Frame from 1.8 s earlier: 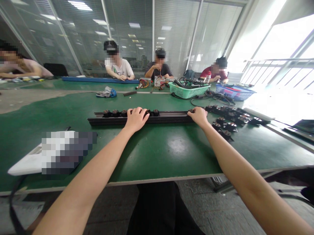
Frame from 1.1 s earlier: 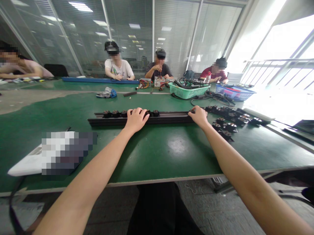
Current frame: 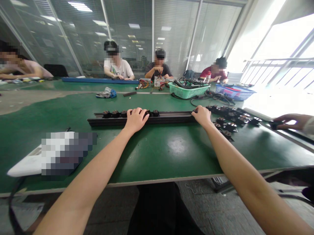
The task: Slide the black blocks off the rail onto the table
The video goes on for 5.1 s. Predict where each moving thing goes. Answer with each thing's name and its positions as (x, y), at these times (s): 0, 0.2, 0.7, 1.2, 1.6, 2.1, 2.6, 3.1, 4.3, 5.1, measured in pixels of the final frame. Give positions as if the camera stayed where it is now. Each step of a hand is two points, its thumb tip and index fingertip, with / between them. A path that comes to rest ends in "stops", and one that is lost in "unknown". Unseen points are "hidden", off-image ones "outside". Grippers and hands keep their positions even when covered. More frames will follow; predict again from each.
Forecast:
black slider block: (198, 112) (199, 111) (199, 111) (201, 111) (203, 110) (204, 111) (206, 111) (208, 110) (213, 116) (208, 118)
right hand: (193, 113)/(195, 111) (195, 113)/(196, 111) (195, 113)/(197, 111) (197, 113)/(198, 111) (199, 113)/(200, 111) (200, 112)/(202, 111) (202, 112)/(204, 111) (204, 112)/(206, 111) (209, 116)/(210, 114) (154, 111)/(157, 110)

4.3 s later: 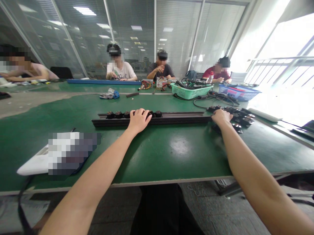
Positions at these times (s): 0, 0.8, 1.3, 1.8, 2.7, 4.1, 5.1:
right hand: (213, 116)/(214, 115) (157, 112)/(160, 110) (156, 113)/(159, 113) (156, 114)/(159, 113) (157, 114)/(160, 113) (159, 114)/(162, 114) (160, 114)/(163, 113)

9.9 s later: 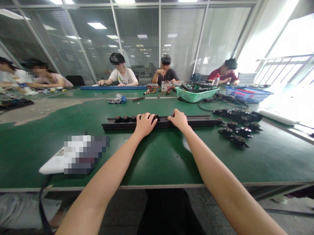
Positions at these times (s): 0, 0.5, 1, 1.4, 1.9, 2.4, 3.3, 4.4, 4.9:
right hand: (170, 117)/(173, 116) (170, 117)/(173, 116) (171, 117)/(174, 116) (171, 117)/(175, 115) (171, 117)/(175, 115) (172, 117)/(176, 115) (173, 117)/(177, 115) (174, 117)/(178, 115) (177, 116)/(181, 115)

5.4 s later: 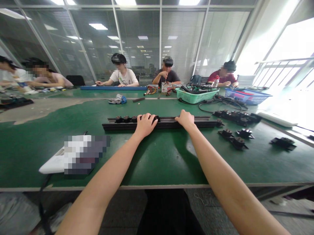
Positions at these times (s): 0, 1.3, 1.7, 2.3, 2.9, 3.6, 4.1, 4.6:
black slider block: (181, 117) (183, 118) (183, 117) (184, 117) (187, 117) (188, 117) stops
right hand: (178, 118)/(181, 115) (180, 118)/(183, 117) (181, 118)/(183, 117) (181, 117)/(184, 117) (184, 117)/(187, 116) (184, 119)/(187, 118) (184, 118)/(187, 117) (187, 118)/(190, 117)

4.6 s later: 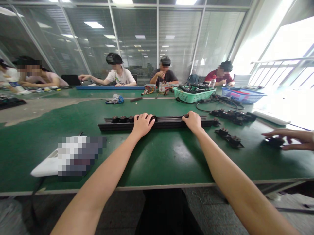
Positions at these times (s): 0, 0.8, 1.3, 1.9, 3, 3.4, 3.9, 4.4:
black slider block: (187, 117) (190, 116) (191, 117) (192, 117) (194, 116) (196, 117) stops
right hand: (184, 117)/(187, 116) (186, 117)/(188, 116) (188, 117)/(190, 116) (189, 117)/(191, 116) (191, 116)/(193, 116) (194, 116)/(195, 116) stops

